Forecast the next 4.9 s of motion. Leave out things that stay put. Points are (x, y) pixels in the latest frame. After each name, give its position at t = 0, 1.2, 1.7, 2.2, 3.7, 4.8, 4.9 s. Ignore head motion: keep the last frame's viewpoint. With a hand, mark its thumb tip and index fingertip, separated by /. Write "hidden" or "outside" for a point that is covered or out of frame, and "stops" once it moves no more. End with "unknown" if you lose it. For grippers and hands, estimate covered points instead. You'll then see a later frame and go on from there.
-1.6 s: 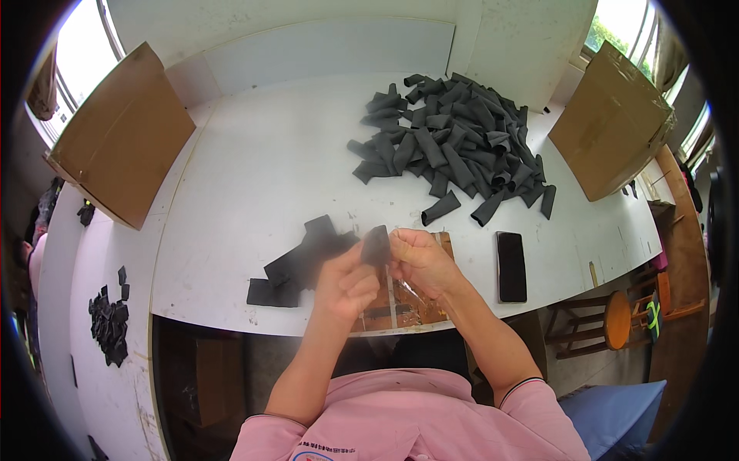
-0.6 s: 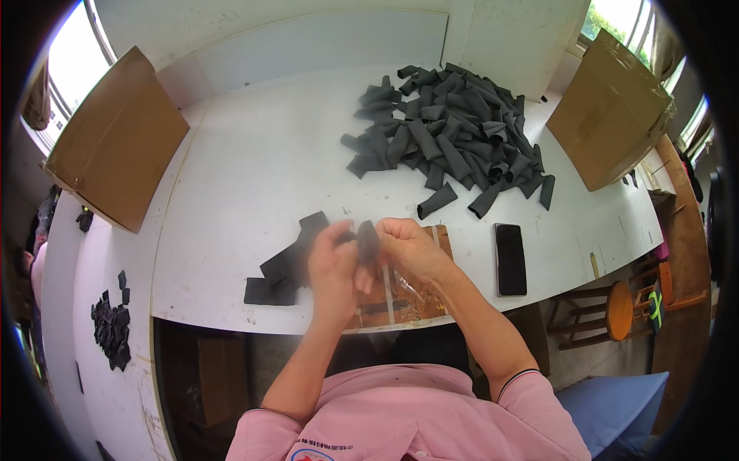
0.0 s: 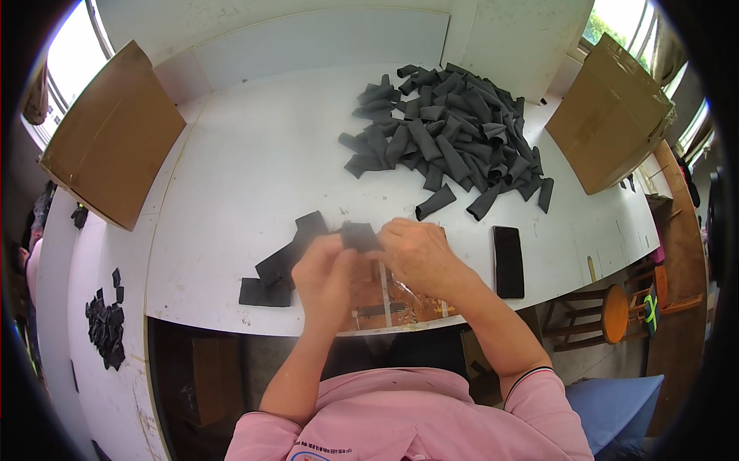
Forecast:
dark grey fabric sleeve: (360, 237) (384, 245) (360, 247) (417, 171) (416, 129) stops
dark grey fabric sleeve: (264, 293) (264, 293) (264, 293) (264, 293) (348, 307) (389, 308) (389, 309)
left hand: (351, 253)/(354, 246) (394, 252)/(392, 233) (327, 235)/(342, 227) (332, 247)/(338, 245) (341, 344)/(349, 339) (377, 336)/(376, 321) (378, 334)/(377, 323)
right hand: (370, 261)/(386, 247) (376, 267)/(380, 265) (366, 267)/(382, 262) (386, 217)/(400, 237) (364, 331)/(350, 329) (399, 307)/(394, 308) (400, 306)/(396, 307)

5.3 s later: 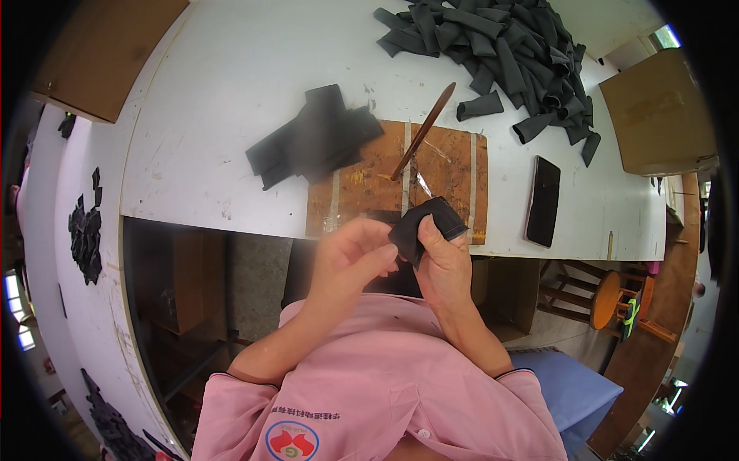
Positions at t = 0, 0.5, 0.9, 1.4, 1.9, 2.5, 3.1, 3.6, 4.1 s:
dark grey fabric sleeve: (425, 227) (400, 206) (392, 207) (369, 242) (375, 275) (393, 207) (380, 107) (397, 146) (363, 126)
left hand: (391, 249)/(394, 236) (375, 229)/(372, 227) (379, 239)/(378, 235) (366, 253)/(367, 237) (368, 293)/(399, 247) (386, 153)/(429, 125) (370, 103)/(402, 71) (404, 148)/(411, 114) (359, 103)/(363, 93)
right hand: (430, 216)/(417, 220) (407, 234)/(415, 237) (387, 240)/(396, 227) (382, 239)/(377, 237) (395, 231)/(386, 244) (446, 139)/(447, 157) (426, 86)/(429, 126) (415, 135)/(407, 150) (408, 153)/(430, 131)

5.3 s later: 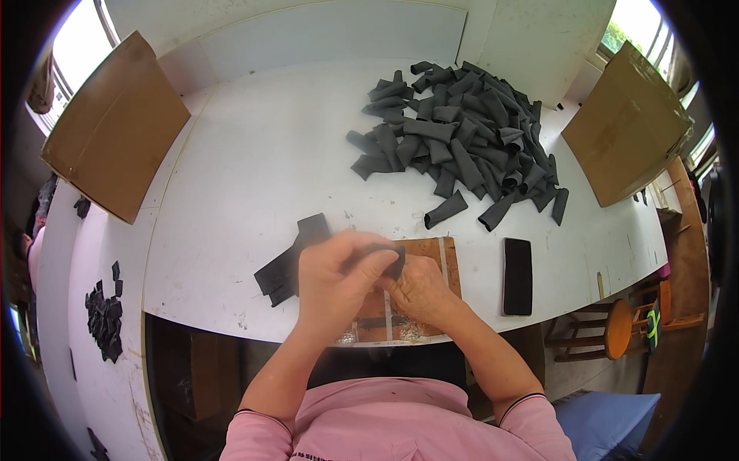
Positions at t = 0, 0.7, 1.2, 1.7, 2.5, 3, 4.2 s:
dark grey fabric sleeve: (387, 258) (377, 269) (439, 78) (407, 126) stops
left hand: (394, 261)/(393, 255) (371, 256)/(373, 248) (288, 247)/(299, 243) (481, 357)/(487, 344) (590, 412)/(570, 381) (557, 376)/(534, 347) (326, 326)/(306, 304)
right hand: (371, 285)/(380, 278) (368, 288)/(389, 285) (436, 120)/(445, 129) (425, 263)/(426, 262) (409, 282)/(417, 273) (418, 267)/(419, 265) (428, 268)/(428, 266)

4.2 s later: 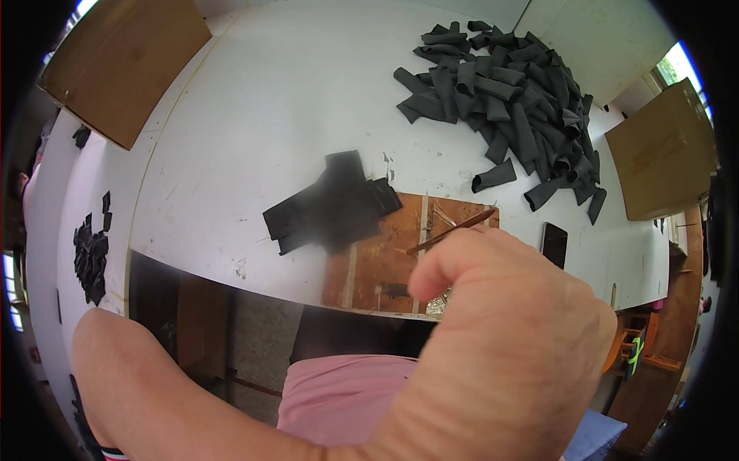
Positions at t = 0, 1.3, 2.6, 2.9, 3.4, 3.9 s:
dark grey fabric sleeve: (298, 212) (239, 183) (411, 312) (413, 315) (382, 297) (395, 298)
left hand: (412, 313)/(383, 274) (214, 198)/(211, 197) (395, 312)/(396, 313) (398, 310)/(399, 311) (397, 319)/(396, 318) (390, 314)/(388, 305)
right hand: (464, 235)/(464, 233) (463, 228)/(461, 227) (431, 306)/(431, 297) (402, 324)/(418, 300) (404, 334)/(409, 311) (397, 337)/(402, 304)

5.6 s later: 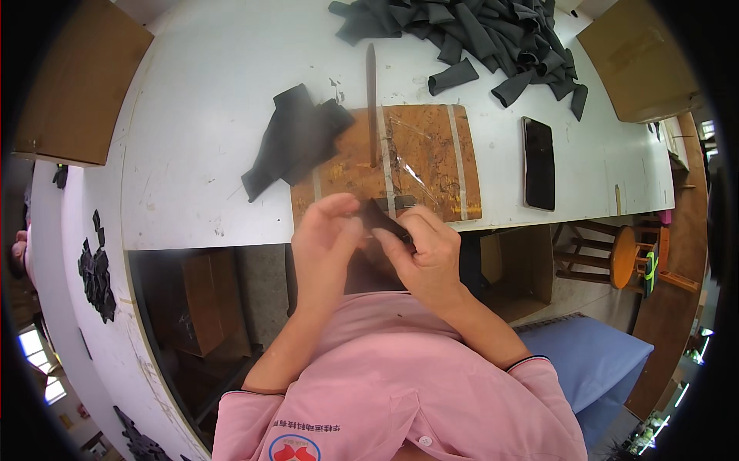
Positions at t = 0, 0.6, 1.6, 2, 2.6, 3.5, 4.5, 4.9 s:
dark grey fabric sleeve: (387, 224) (377, 221) (376, 219) (370, 198) (359, 242) (375, 226) (371, 121) (390, 121)
left hand: (358, 217)/(360, 209) (353, 224)/(356, 227) (350, 230)/(352, 227) (355, 238)/(351, 234) (345, 235)/(336, 211) (373, 229)/(370, 206) (338, 118)/(353, 99) (371, 121)/(377, 79)
right hand: (376, 236)/(391, 232) (392, 237)/(392, 226) (386, 242)/(387, 231) (363, 261)/(371, 228) (370, 225)/(368, 213) (385, 217)/(387, 218) (383, 106)/(385, 127) (383, 109)/(392, 115)

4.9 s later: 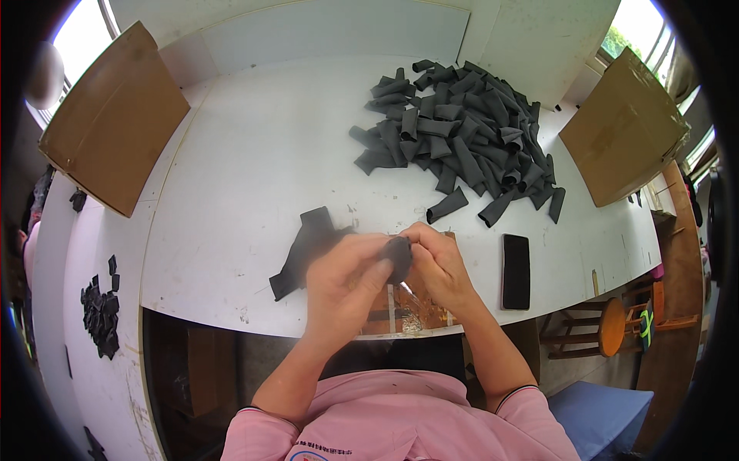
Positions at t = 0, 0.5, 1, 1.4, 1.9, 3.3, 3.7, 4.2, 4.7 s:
dark grey fabric sleeve: (396, 258) (375, 252) (394, 259) (380, 260) (364, 256) (428, 126) stops
dark grey fabric sleeve: hidden hidden hidden hidden hidden (340, 284) (381, 304) (399, 302) (395, 306)
left hand: (385, 268)/(391, 241) (392, 259)/(390, 252) (413, 268)/(411, 251) (364, 245)/(377, 240) (338, 236)/(345, 237) (331, 295)/(335, 285) (341, 304)/(347, 293) (362, 317)/(371, 307) (368, 313)/(370, 313)
right hand: (392, 253)/(397, 254) (381, 274)/(395, 265) (384, 277)/(385, 265) (383, 277)/(395, 267) (381, 274)/(397, 274) (356, 312)/(363, 299) (376, 318)/(386, 310) (414, 318)/(411, 305) (411, 316)/(410, 306)

